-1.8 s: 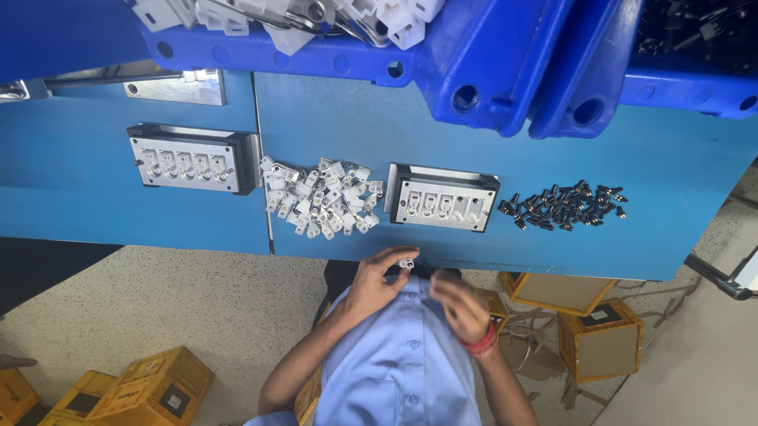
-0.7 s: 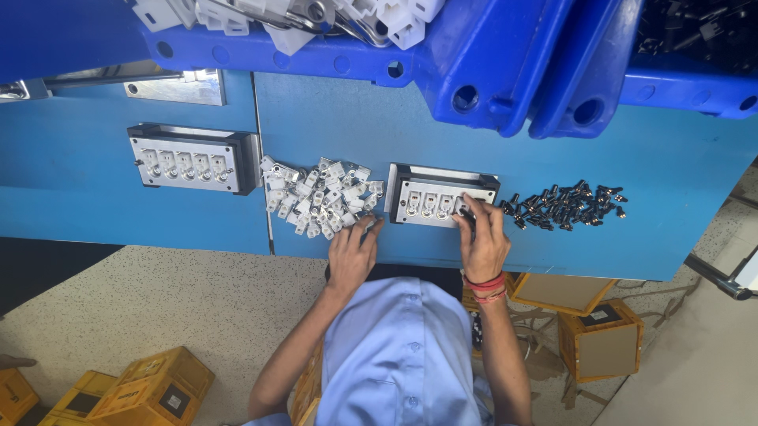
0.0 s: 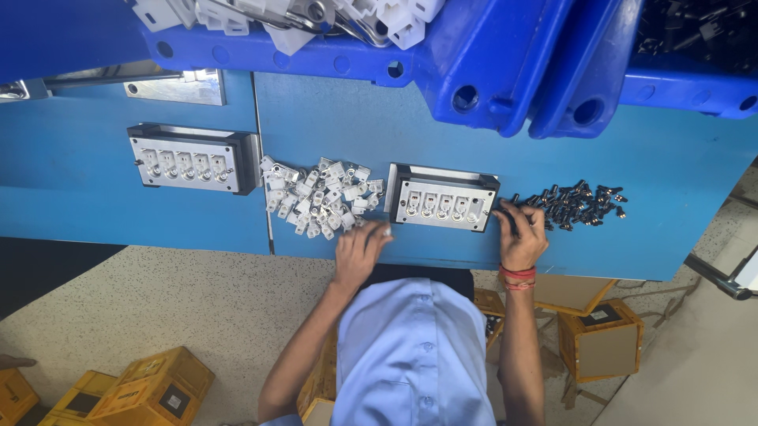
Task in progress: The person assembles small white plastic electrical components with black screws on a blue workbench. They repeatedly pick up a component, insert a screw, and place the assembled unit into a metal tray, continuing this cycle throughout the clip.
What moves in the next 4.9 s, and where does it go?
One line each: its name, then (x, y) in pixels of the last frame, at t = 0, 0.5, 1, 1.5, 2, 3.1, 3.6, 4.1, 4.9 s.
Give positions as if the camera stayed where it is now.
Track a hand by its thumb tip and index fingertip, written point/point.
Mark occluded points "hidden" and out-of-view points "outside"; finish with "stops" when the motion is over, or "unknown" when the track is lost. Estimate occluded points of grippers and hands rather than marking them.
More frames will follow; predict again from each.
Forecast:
metal five-slot tray: (443, 206) (443, 206) (443, 206) (443, 206) (443, 206) (172, 193) (112, 169) stops
thin black pen-like tool: (512, 224) (455, 289) (448, 290) (440, 291) (483, 252) (477, 244) (476, 244) (477, 243) (521, 224)
small white plastic component: (385, 232) (419, 263) (409, 266) (417, 266) (470, 235) hidden hidden hidden hidden
left hand: (393, 239)/(382, 222) (421, 274)/(424, 253) (410, 271)/(419, 252) (420, 277)/(429, 254) (425, 283)/(417, 233) (168, 214)/(172, 196) (99, 185)/(121, 170) (349, 242)/(323, 229) (368, 227)/(367, 219)
right hand: (496, 212)/(505, 202) (444, 283)/(443, 272) (438, 287)/(435, 279) (435, 308)/(433, 300) (461, 242)/(475, 226) (471, 238)/(477, 233) (471, 237)/(476, 233) (473, 238)/(476, 232) (508, 211)/(520, 212)

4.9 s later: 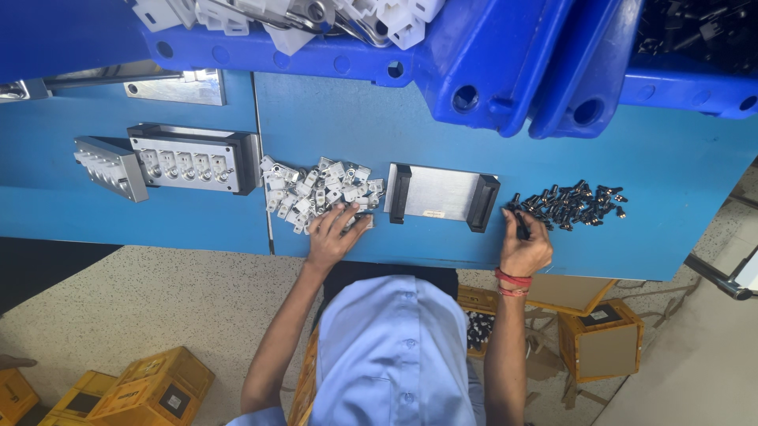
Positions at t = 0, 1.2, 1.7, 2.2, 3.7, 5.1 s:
thin black pen-like tool: (521, 225) (452, 315) (476, 290) (535, 218) (455, 281) hidden
small white plastic component: (365, 221) (413, 261) (415, 244) stops
small white plastic component: hidden hidden hidden hidden (398, 250) (424, 253)
left hand: (368, 227)/(367, 219) (413, 266)/(424, 247) (410, 254)/(422, 240) (374, 220)/(365, 203) (407, 260)/(394, 253) (423, 267)/(435, 244)
right hand: (508, 212)/(521, 213) (437, 313)/(439, 308) (467, 279)/(462, 272) (513, 215)/(516, 207) (433, 275)/(445, 271) (455, 295)/(453, 293)

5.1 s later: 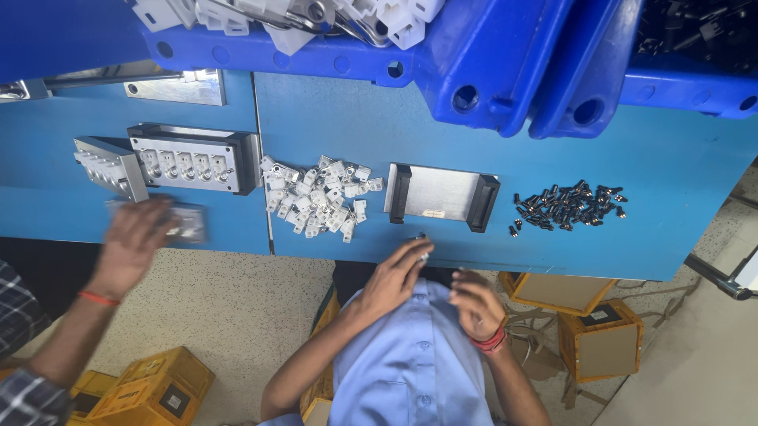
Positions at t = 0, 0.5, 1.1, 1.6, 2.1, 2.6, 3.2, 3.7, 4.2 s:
metal five-slot tray: (175, 221) (188, 219) (345, 285) (447, 204) stops
thin black pen-like tool: hidden (487, 268) (450, 265) (493, 275) (487, 218) (451, 275) (495, 231) (524, 242) (458, 280)
small white plastic component: (420, 242) (420, 242) (436, 258) (478, 262) (479, 205) stops
small white plastic component: (424, 253) (416, 225) (416, 225) (418, 226) (420, 226) (434, 267) (461, 207) stops
small white plastic component: hidden hidden hidden hidden hidden (360, 206) (362, 211) (418, 255) (447, 273)
left hand: (423, 267)/(435, 245) (208, 231)/(205, 203) (349, 316)/(351, 256) (454, 228)/(481, 176) (413, 239)/(416, 224) (431, 279)/(432, 254) (373, 209)/(358, 201) (422, 265)/(424, 247) (427, 278)/(445, 261)
right hand: (455, 295)/(453, 294) (476, 256)/(477, 248) (428, 267)/(439, 245) (466, 269)/(484, 247) (473, 218)/(486, 195) (433, 276)/(442, 258) (472, 225)/(489, 205) (504, 232)/(517, 232) (433, 279)/(448, 272)

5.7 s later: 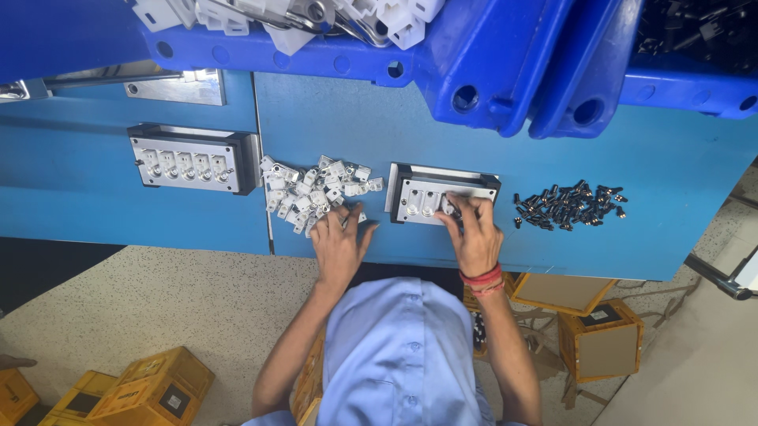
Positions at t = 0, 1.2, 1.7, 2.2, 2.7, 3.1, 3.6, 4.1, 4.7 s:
thin black pen-like tool: (457, 219) (452, 284) (452, 315) (458, 305) (492, 260) (516, 228) (476, 286) (460, 293) (440, 301)
small white plastic component: (360, 218) (428, 273) (414, 266) (415, 263) (430, 214) (430, 204) stops
small white plastic component: hidden (354, 220) (354, 220) (354, 220) (354, 217) (374, 237) (415, 254) (410, 267) (414, 262)
left hand: (373, 226)/(355, 205) (425, 279)/(441, 261) (421, 273)/(426, 255) (420, 277)/(425, 250) (354, 241)/(361, 225) (375, 238)/(373, 228) (414, 260)/(419, 243) (415, 272)/(421, 256) (413, 269)/(423, 252)
right hand: (437, 218)/(453, 197) (442, 289)/(437, 279) (434, 311)/(437, 306) (432, 295)/(434, 281) (421, 227)/(433, 204) (498, 212)/(510, 204) (450, 290)/(458, 274) (438, 271)/(439, 261) (433, 318)/(434, 306)

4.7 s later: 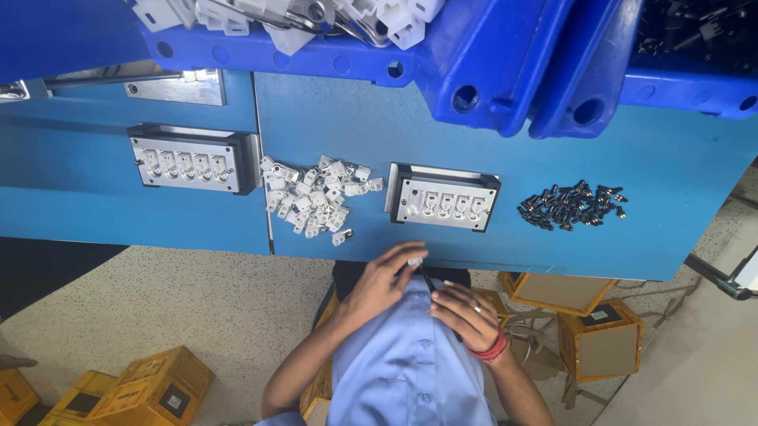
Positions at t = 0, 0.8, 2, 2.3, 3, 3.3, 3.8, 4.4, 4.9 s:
metal five-slot tray: (445, 205) (445, 205) (112, 160) stops
thin black pen-like tool: (441, 301) (474, 273) (488, 238) (487, 237) (486, 237) (485, 240) (486, 240) (486, 238) (588, 259)
small white plastic component: (415, 262) (415, 202) hidden hidden hidden hidden hidden hidden hidden
left hand: (413, 268)/(424, 251) (434, 231)/(437, 223) (88, 177)/(113, 156) (189, 215)/(190, 207) (376, 219)/(321, 216) (281, 212)/(239, 215) (325, 219)/(284, 214) (379, 201)/(343, 190) (381, 223)/(377, 208)
right hand: (433, 318)/(434, 305) (462, 257)/(458, 250) (487, 234)/(481, 231) (486, 233)/(480, 230) (483, 234)/(478, 231) (483, 236)/(478, 232) (483, 236)/(479, 231) (483, 234)/(481, 229) (579, 248)/(572, 247)

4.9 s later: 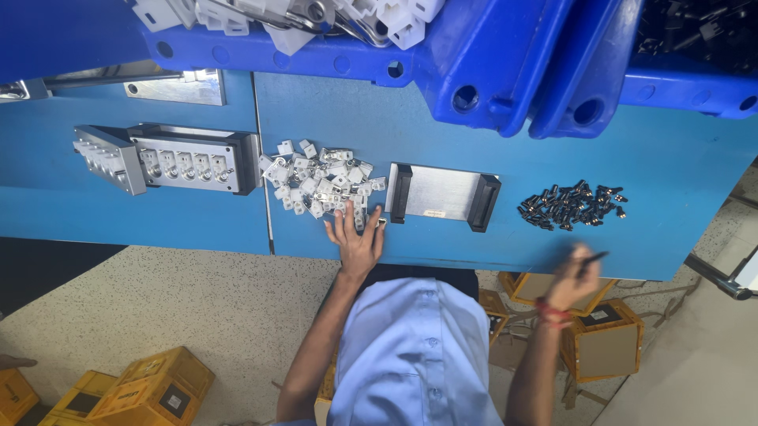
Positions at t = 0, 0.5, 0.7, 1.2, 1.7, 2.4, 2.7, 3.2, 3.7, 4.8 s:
thin black pen-like tool: (589, 262) (620, 240) (549, 267) (406, 265) (411, 261) (441, 276) (460, 281) (453, 296) (456, 295) (505, 288)
small white plastic component: (378, 222) (377, 222) (379, 223) (387, 241) (397, 254) (424, 268) (424, 266) (420, 254) (417, 256) (420, 234)
left hand: (382, 225)/(378, 210) (383, 225)/(368, 219) (384, 226)/(375, 219) (391, 253)/(395, 242) (392, 259)/(403, 241) (413, 269)/(431, 255) (426, 270)/(435, 255) (425, 262)/(431, 244) (422, 264)/(431, 249) (388, 237)/(396, 226)
right hand: (579, 251)/(572, 249) (612, 223)/(615, 229) (531, 247)/(533, 252) (403, 269)/(408, 261) (402, 262)/(408, 256) (424, 279)/(436, 273) (441, 278)/(443, 269) (438, 286)/(438, 280) (437, 288)/(437, 279) (495, 268)/(496, 264)

